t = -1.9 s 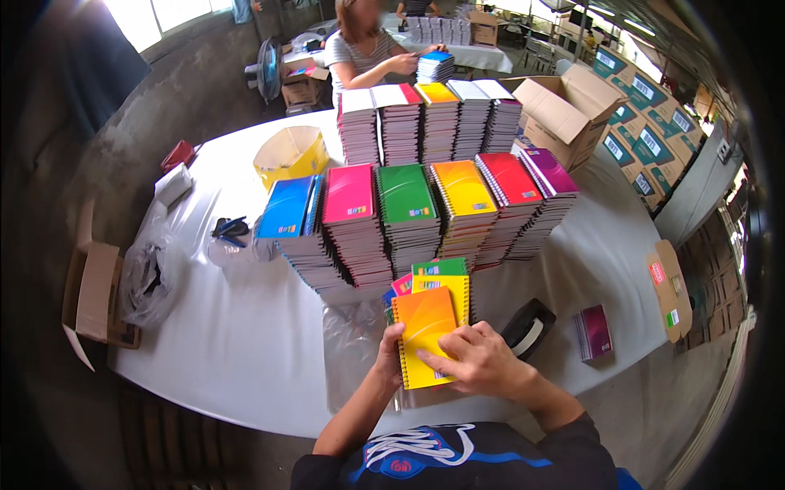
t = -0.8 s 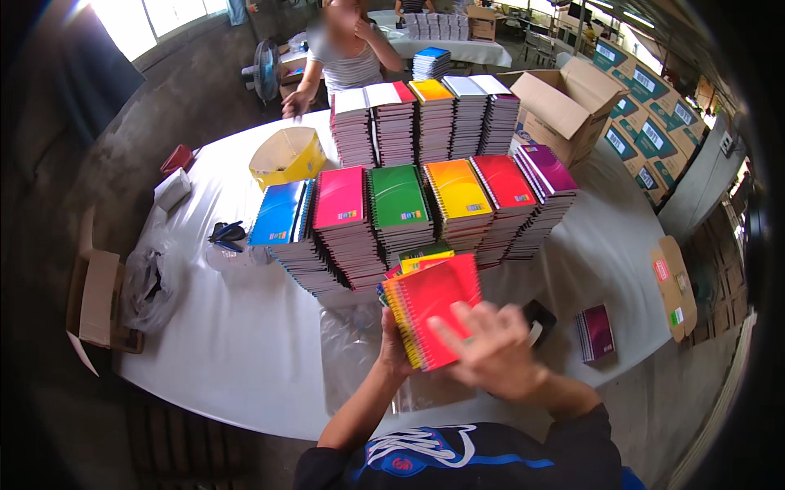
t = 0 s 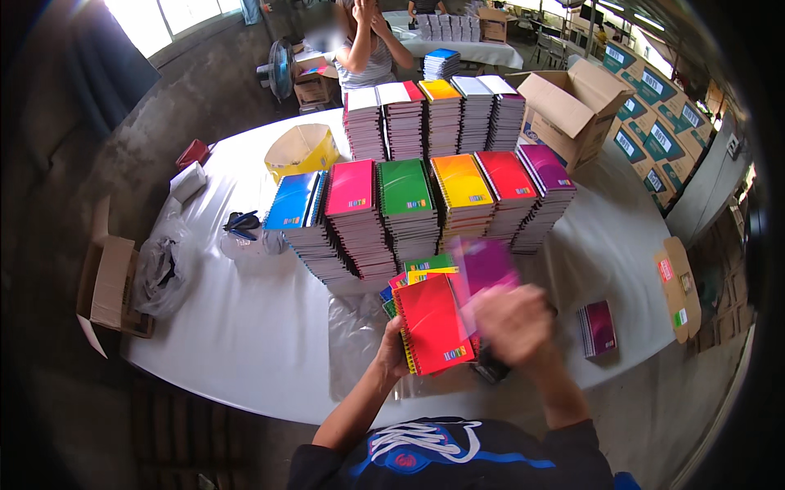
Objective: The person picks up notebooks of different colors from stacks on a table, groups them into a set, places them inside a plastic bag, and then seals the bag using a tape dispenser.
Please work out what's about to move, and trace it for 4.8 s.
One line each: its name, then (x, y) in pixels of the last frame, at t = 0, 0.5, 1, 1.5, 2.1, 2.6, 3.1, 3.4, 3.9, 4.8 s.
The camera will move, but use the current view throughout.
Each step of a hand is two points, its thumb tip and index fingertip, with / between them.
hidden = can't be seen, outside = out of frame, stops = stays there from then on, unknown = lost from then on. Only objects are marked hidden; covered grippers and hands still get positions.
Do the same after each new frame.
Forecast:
set of assorted spiral notebooks: (430, 318) (381, 382) (396, 354) (398, 356) (402, 346) stops
red spiral notebook: (433, 323) (345, 382) hidden hidden hidden hidden hidden hidden hidden hidden
purple spiral notebook: (486, 279) (376, 382) hidden hidden hidden hidden hidden hidden hidden hidden
left hand: (396, 319)/(435, 307) (364, 354)/(395, 350) (384, 377)/(376, 327) (413, 373)/(381, 334) (414, 363)/(382, 332) (378, 362)/(351, 344) (369, 355)/(350, 331) (347, 343)/(344, 337) (350, 341)/(345, 341) (355, 343)/(342, 317)
right hand: (488, 324)/(481, 303) (401, 404)/(388, 392) (395, 384)/(422, 321) (400, 376)/(417, 328) (397, 363)/(411, 327) (397, 358)/(403, 340) stops

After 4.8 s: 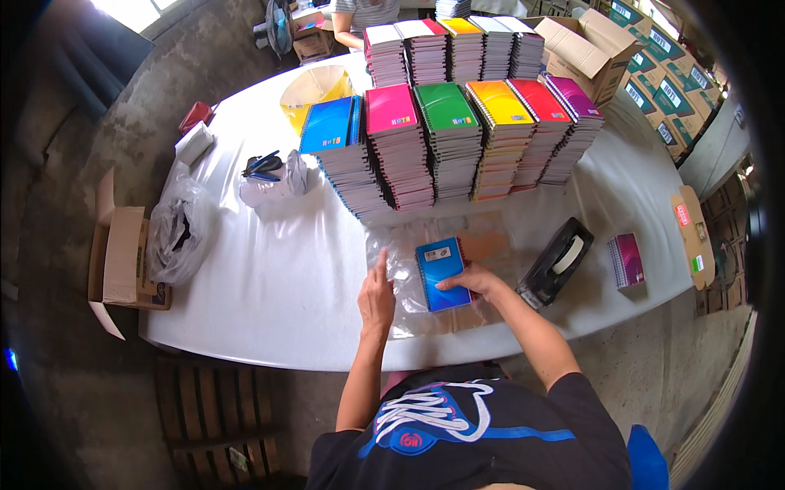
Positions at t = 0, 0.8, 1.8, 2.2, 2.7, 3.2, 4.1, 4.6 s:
clear plastic wrapping bag: (432, 276) (433, 276) (437, 278) (447, 274) stops
left hand: (393, 279)/(379, 251) (412, 295)/(398, 247) (411, 231)/(405, 217) (423, 267)/(423, 256) (423, 288)/(426, 255) (424, 288)/(427, 257) (429, 289)/(430, 261) (431, 288)/(433, 262)
right hand: (439, 287)/(437, 270) (437, 277)/(435, 261) (432, 270)/(454, 234) (424, 269)/(444, 234) (462, 280)/(487, 263) (468, 293)/(487, 267) (495, 298)/(514, 284) (505, 285)/(515, 278)

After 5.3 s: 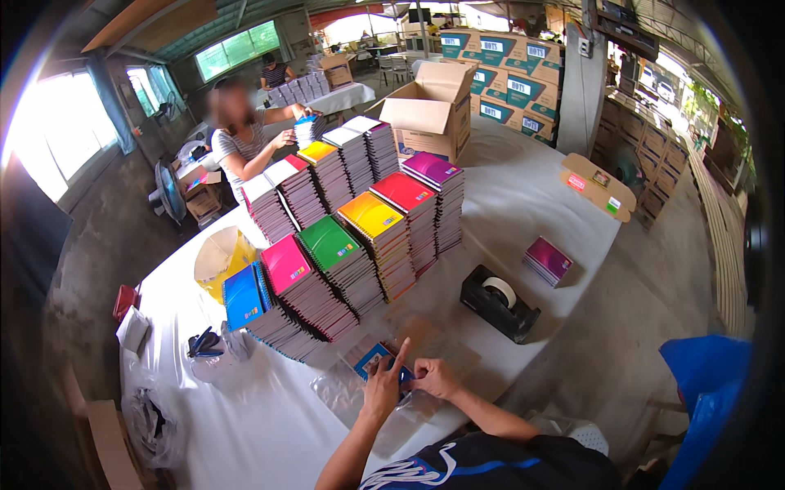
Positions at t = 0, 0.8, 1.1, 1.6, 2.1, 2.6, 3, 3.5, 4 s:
clear plastic wrapping bag: (392, 374) (399, 377) (401, 372) (398, 378) (406, 373) (407, 374) (403, 374) (406, 376) (406, 383)
left hand: (403, 382)/(404, 343) (394, 380)/(404, 343) (391, 383)/(410, 348) (392, 384)/(396, 360) (389, 384)/(389, 365) (395, 387)/(390, 364) (396, 389)/(390, 366) (397, 395)/(390, 373) (398, 395)/(379, 365)
right hand: (401, 383)/(422, 378) (421, 356)/(426, 358) (425, 351)/(421, 354) (420, 356)/(415, 358) (453, 340)/(451, 342) (407, 348)/(399, 336) (382, 343)/(370, 329) (392, 358)/(367, 344) (404, 374)/(395, 372)

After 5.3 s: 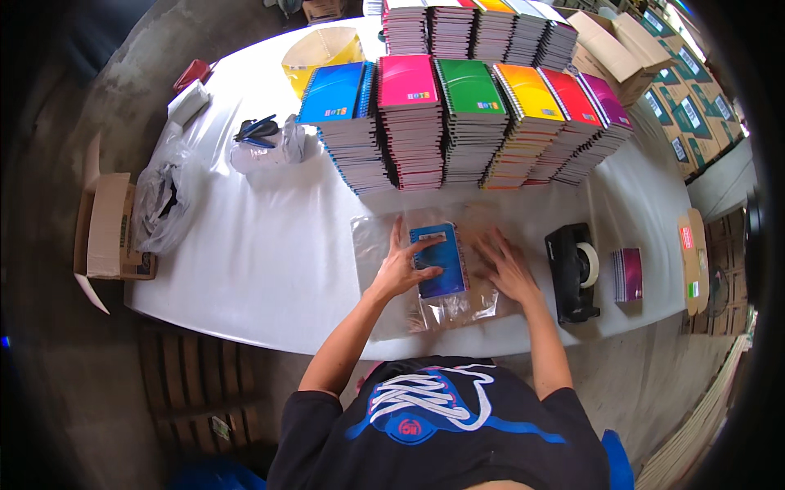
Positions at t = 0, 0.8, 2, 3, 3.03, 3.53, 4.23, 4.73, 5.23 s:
clear plastic wrapping bag: (442, 276) (435, 271) (438, 271) (440, 266) (439, 265) (432, 260) (435, 262) stops
left hand: (439, 274)/(436, 238) (429, 276)/(427, 235) (438, 278)/(429, 230) (419, 280)/(435, 256) (418, 278)/(435, 254) (426, 287)/(433, 241) (405, 303)/(435, 254) (394, 299)/(438, 257) (391, 294)/(441, 259)
right hand: (481, 275)/(479, 241) (590, 302)/(583, 314) (439, 254)/(456, 202) (452, 284)/(458, 245) (453, 282)/(456, 245) (454, 268)/(442, 247) (587, 301)/(583, 311) (596, 312)/(601, 305) (424, 245)/(421, 188)

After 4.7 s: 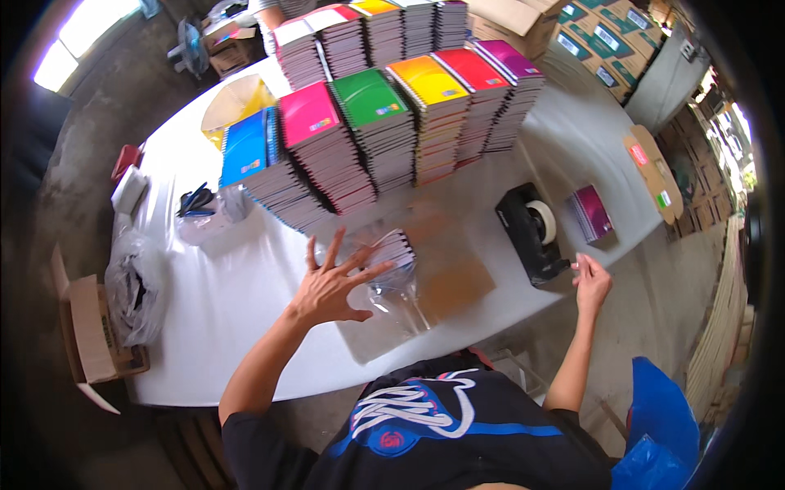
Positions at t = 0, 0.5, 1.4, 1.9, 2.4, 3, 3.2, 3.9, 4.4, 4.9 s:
left hand: (366, 319)/(391, 266) (361, 315)/(395, 267) (383, 254)/(374, 240) (376, 243)/(378, 235) (367, 228)/(378, 221) (374, 237)/(387, 223) (377, 222)/(382, 208) (387, 248)/(385, 238) (395, 266)/(356, 211) (394, 275)/(390, 243)
right hand: (568, 259)/(572, 251) (373, 260)/(354, 207) (397, 263)/(391, 241) (393, 252)/(385, 236) (393, 248)/(390, 237) (398, 250)/(391, 235) (395, 251)/(393, 237) (395, 243)/(395, 234) (395, 247)/(394, 243) (455, 252)/(460, 209)

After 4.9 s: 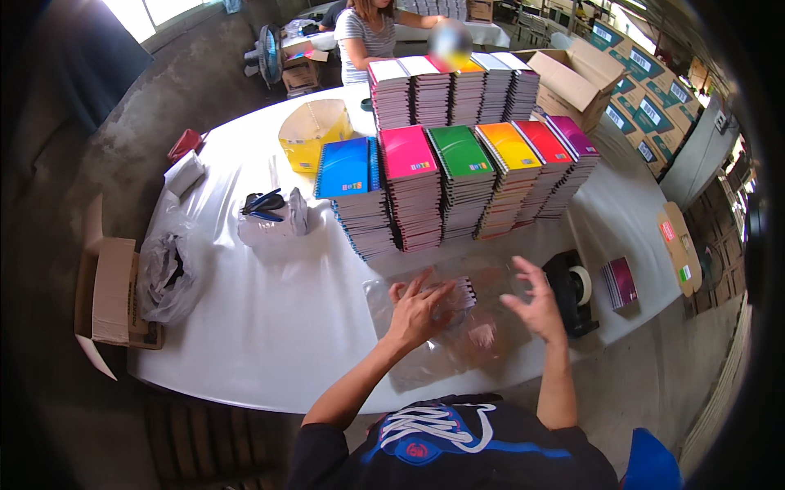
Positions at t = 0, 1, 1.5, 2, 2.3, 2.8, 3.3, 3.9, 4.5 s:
set of assorted spiral notebooks: (449, 301) (447, 303) (445, 305) (450, 300) (449, 302) (452, 305) (449, 318) stops
clear plastic wrapping bag: (450, 309) (440, 305) (437, 308) (447, 305) (445, 308) (447, 325) stops
left hand: (449, 314)/(452, 284) (443, 311)/(446, 310) (440, 314)/(443, 293) (446, 318)/(444, 293) (448, 324)/(456, 298) (467, 308)/(474, 255) (440, 342)/(422, 292) (426, 358)/(400, 280) (447, 363)/(412, 295)
right hand: (509, 301)/(519, 264) (600, 335)/(596, 342) (593, 346)/(596, 344) (460, 303)/(449, 318) (456, 309)/(448, 325) (435, 339)/(435, 338) (454, 343)/(461, 297) (475, 344)/(477, 321) (466, 344)/(487, 304)

